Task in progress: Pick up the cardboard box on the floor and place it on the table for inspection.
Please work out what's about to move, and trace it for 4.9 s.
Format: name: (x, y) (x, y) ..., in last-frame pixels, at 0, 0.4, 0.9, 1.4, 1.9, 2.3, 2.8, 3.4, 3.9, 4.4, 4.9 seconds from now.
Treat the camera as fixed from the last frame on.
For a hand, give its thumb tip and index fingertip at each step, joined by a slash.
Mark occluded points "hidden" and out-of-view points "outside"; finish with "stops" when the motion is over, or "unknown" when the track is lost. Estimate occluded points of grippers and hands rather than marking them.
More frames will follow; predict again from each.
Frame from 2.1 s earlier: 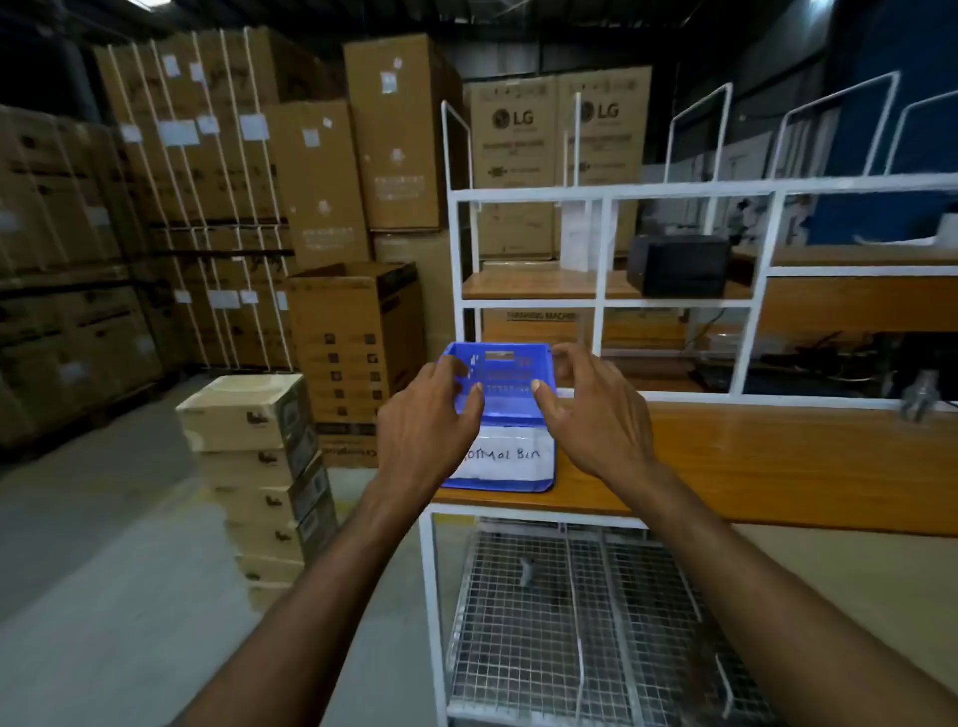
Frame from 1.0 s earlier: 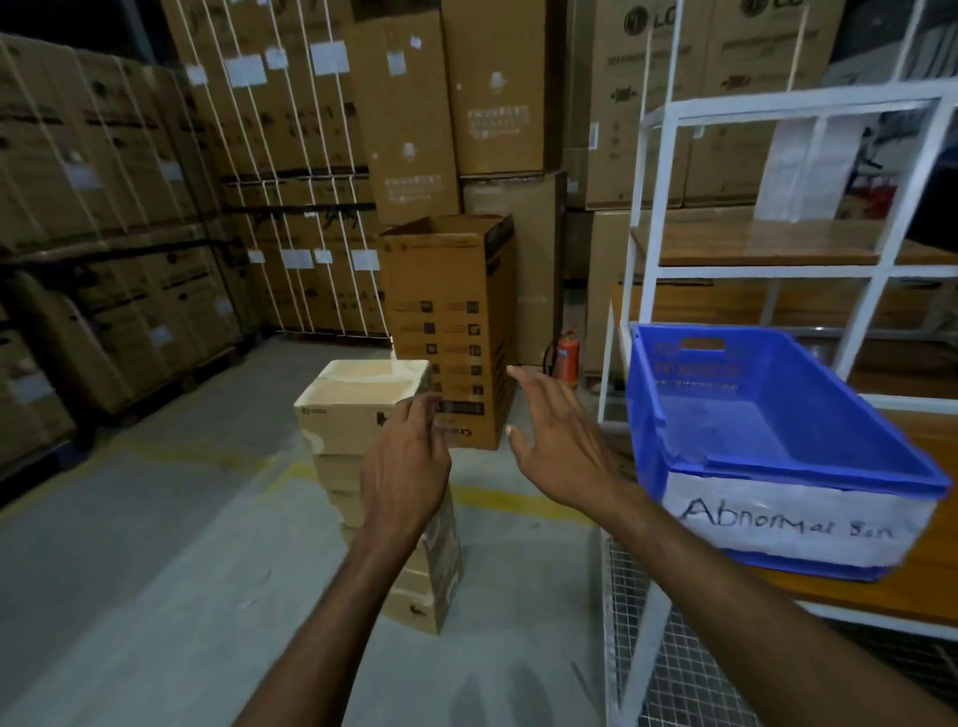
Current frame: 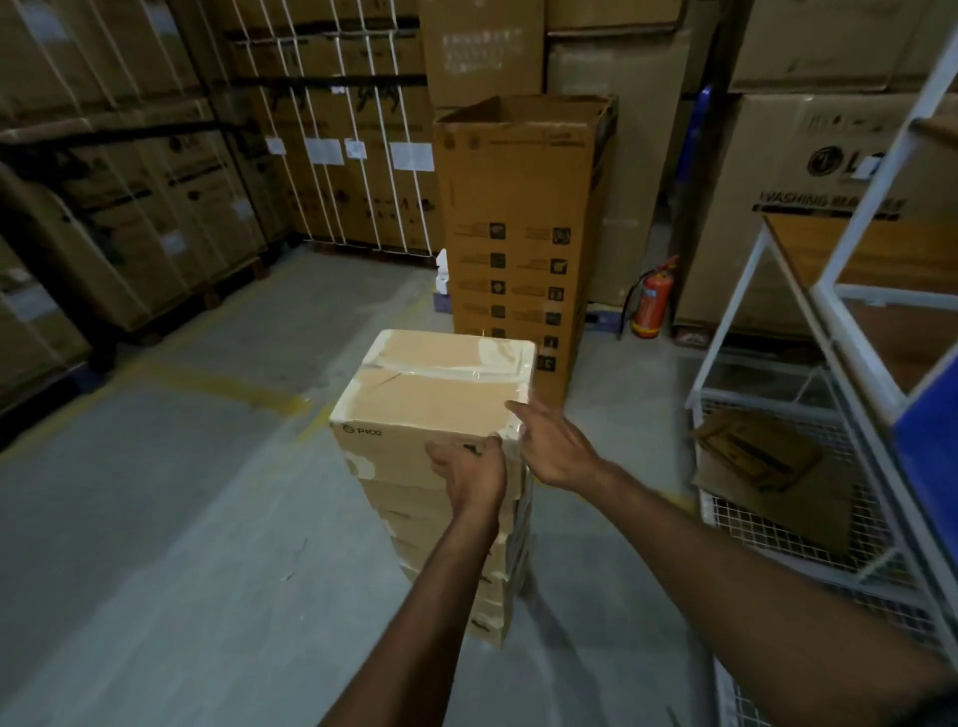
taped cardboard box with a torn hole: (434, 408) (433, 408) (427, 412) (472, 424) (537, 433) (832, 522) hidden hidden hidden hidden hidden
left hand: (489, 435)/(424, 444) (485, 422)/(430, 442) (479, 430)/(420, 450) (476, 431)/(419, 442) (597, 537)/(464, 495) outside unknown
right hand: (525, 434)/(508, 400) (508, 403)/(509, 389) (477, 381)/(498, 342) (514, 404)/(565, 381) (622, 469)/(699, 424) outside unknown

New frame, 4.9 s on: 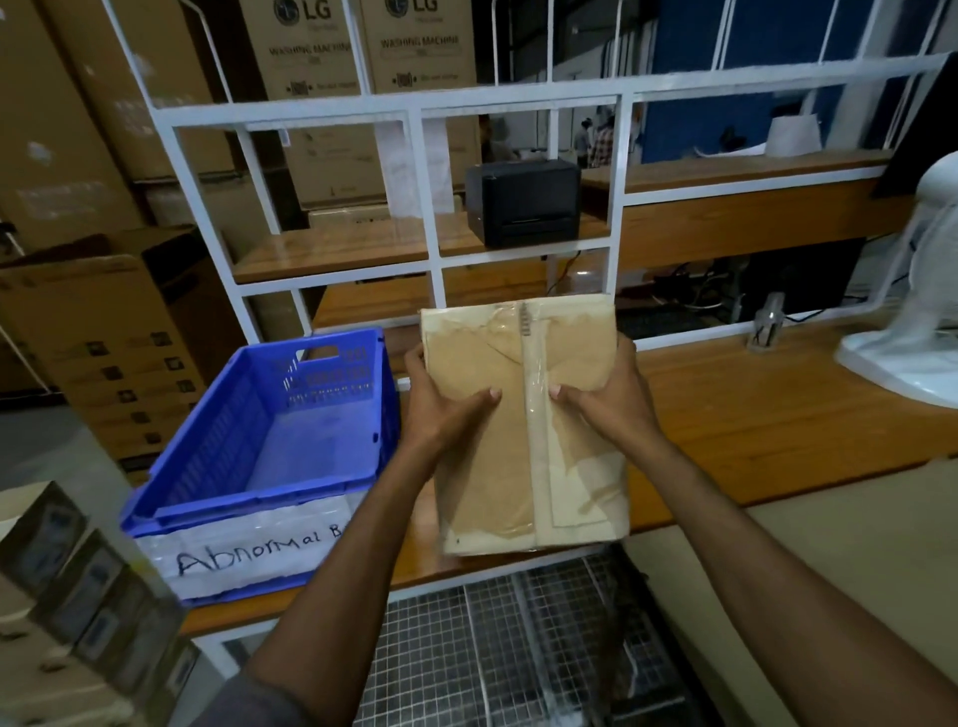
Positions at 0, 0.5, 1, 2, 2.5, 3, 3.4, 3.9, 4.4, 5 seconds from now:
taped cardboard box with a torn hole: (528, 426) (516, 430) (511, 332) (524, 403) (519, 385) (510, 345) (497, 318) (506, 356) (526, 387) (513, 364)
left hand: (495, 390)/(426, 343) (495, 456)/(428, 395) (492, 422)/(423, 351) (481, 349)/(428, 330) (482, 411)/(424, 348) (479, 383)/(407, 302) (467, 375)/(384, 299) (449, 324)/(391, 274) (472, 389)/(379, 271) (472, 391)/(377, 294)
right hand: (552, 385)/(605, 335) (539, 450)/(589, 375) (549, 405)/(598, 313) (571, 344)/(597, 318) (559, 379)/(586, 317) (552, 368)/(596, 310) (545, 368)/(605, 262) (565, 317)/(596, 254) (583, 274)/(636, 259) (552, 342)/(621, 286)

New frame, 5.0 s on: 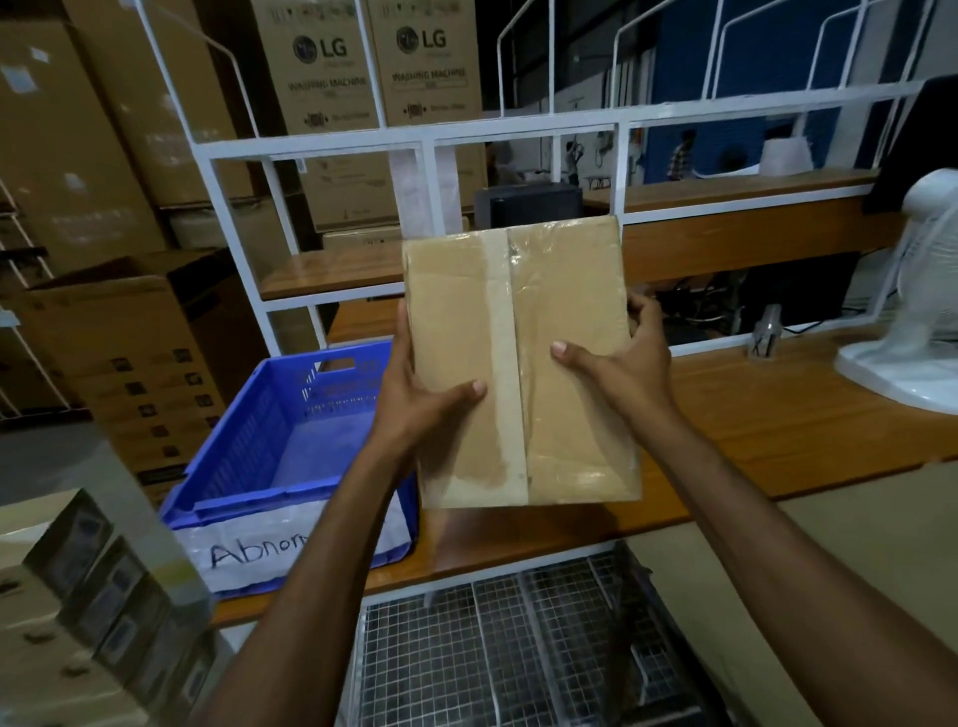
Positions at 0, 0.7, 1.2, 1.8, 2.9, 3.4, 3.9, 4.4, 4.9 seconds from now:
taped cardboard box with a torn hole: (522, 364) (517, 379) (529, 371) (534, 358) (521, 428) (527, 444) (542, 430) (590, 460) (525, 394)
left hand: (486, 387)/(401, 302) (481, 411)/(425, 320) (511, 458)/(470, 319) (506, 449)/(498, 371) (495, 411)/(444, 339) (512, 426)/(426, 345) (505, 458)/(460, 394) (503, 434)/(514, 458) (539, 446)/(480, 397)
right hand: (558, 344)/(619, 293) (560, 387)/(589, 332) (567, 381)/(598, 329) (564, 377)/(593, 348) (531, 422)/(575, 344) (538, 399)/(594, 343) (544, 449)/(577, 356) (521, 378)/(569, 386) (553, 428)/(586, 395)

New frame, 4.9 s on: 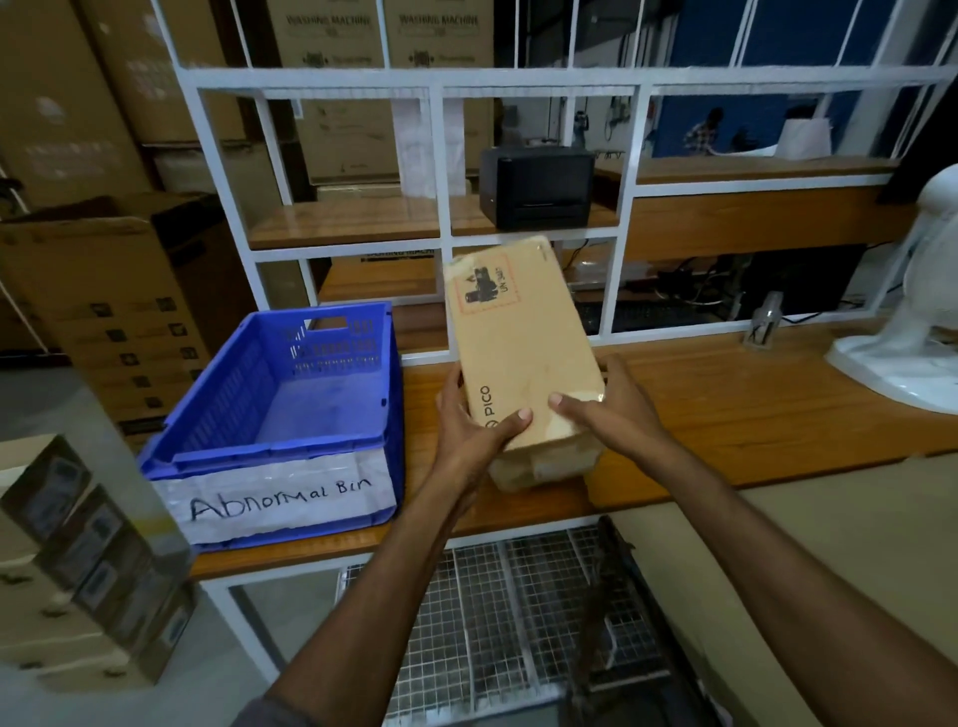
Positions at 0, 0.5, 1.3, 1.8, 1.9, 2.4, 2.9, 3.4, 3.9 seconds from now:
taped cardboard box with a torn hole: (524, 363) (531, 406) (532, 413) (528, 403) (527, 402) (522, 402) (553, 439) (544, 391) (535, 418)
left hand: (534, 417)/(476, 364) (506, 411)/(474, 404) (520, 388)/(477, 362) (514, 457)/(469, 406) (515, 477)/(473, 415) (514, 442)/(475, 399) (521, 406)/(486, 360) (525, 387)/(477, 321) (514, 389)/(486, 340)
right hand: (550, 400)/(585, 369) (542, 392)/(582, 378) (543, 381)/(571, 351) (542, 447)/(574, 386) (538, 460)/(574, 387) (545, 441)/(575, 383) (573, 387)/(598, 348) (563, 384)/(603, 324) (554, 383)/(585, 345)

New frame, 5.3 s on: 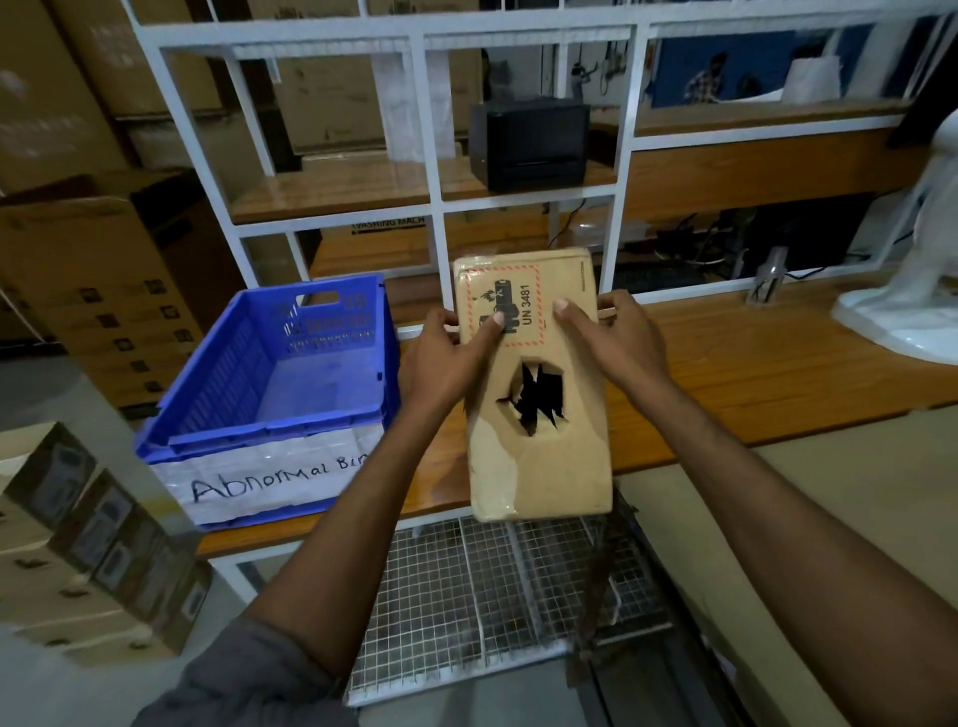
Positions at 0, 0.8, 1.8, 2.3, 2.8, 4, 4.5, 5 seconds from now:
taped cardboard box with a torn hole: (533, 385) (526, 365) (535, 294) (472, 311) (408, 235) (249, 250) (189, 241) (177, 222)
left hand: (499, 316)/(471, 318) (509, 417)/(480, 362) (470, 317)/(425, 289) (399, 333)/(433, 334) (266, 274)/(345, 269) (114, 262)/(102, 198) (98, 250)/(96, 265) (17, 229)/(119, 234)
right hand: (559, 306)/(586, 306) (541, 431)/(575, 348) (594, 338)/(616, 306) (504, 345)/(549, 238) (452, 305)/(532, 187) (358, 219)/(319, 186) (268, 183)/(259, 211) (184, 264)/(265, 164)

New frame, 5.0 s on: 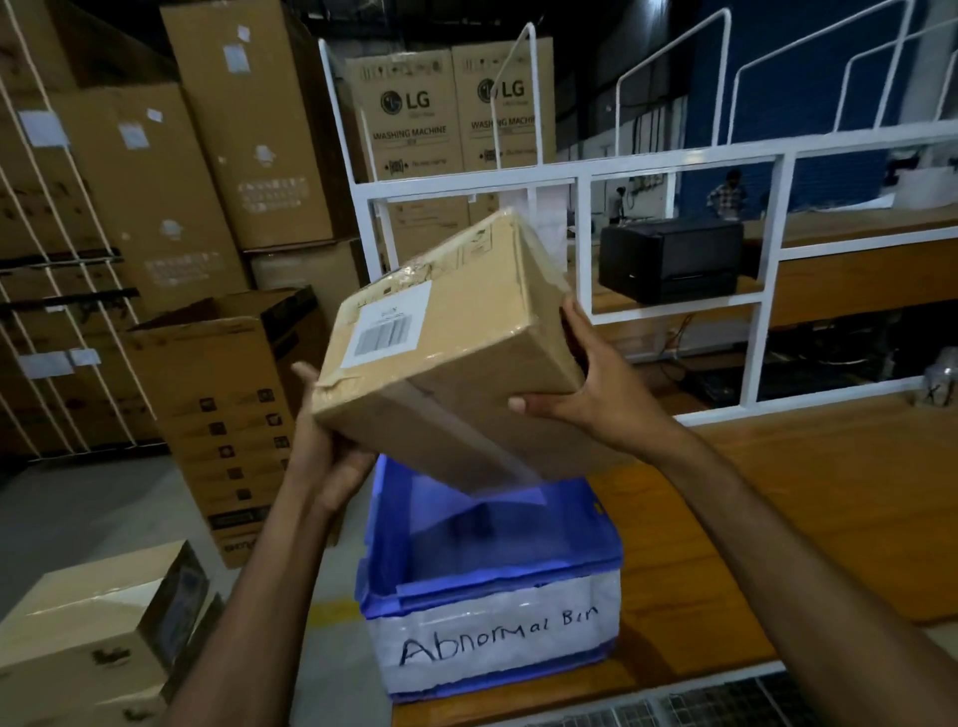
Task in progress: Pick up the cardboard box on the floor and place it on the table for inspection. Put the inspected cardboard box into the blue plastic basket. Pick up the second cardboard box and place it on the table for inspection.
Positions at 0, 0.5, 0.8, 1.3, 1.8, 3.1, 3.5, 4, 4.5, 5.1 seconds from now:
taped cardboard box with a torn hole: (461, 357) (456, 360) (441, 382) (454, 410) (451, 417) (442, 429) (447, 428) (470, 425) (470, 425) hidden
left hand: (311, 368)/(378, 367) (405, 383)/(385, 383) (418, 389)/(375, 366) (429, 411)/(390, 372) (420, 424)/(387, 385) (416, 449)/(390, 410) (407, 449)/(384, 414) (302, 457)/(298, 446) (62, 564)/(52, 553) (14, 620)/outside
right hand: (507, 405)/(550, 300) (487, 372)/(506, 311) (499, 367)/(508, 330) (501, 403)/(508, 374) (498, 414)/(505, 386) (518, 432)/(515, 435) (519, 428)/(521, 419) (366, 425)/(376, 401) (137, 516)/(150, 497) (91, 569)/(93, 559)

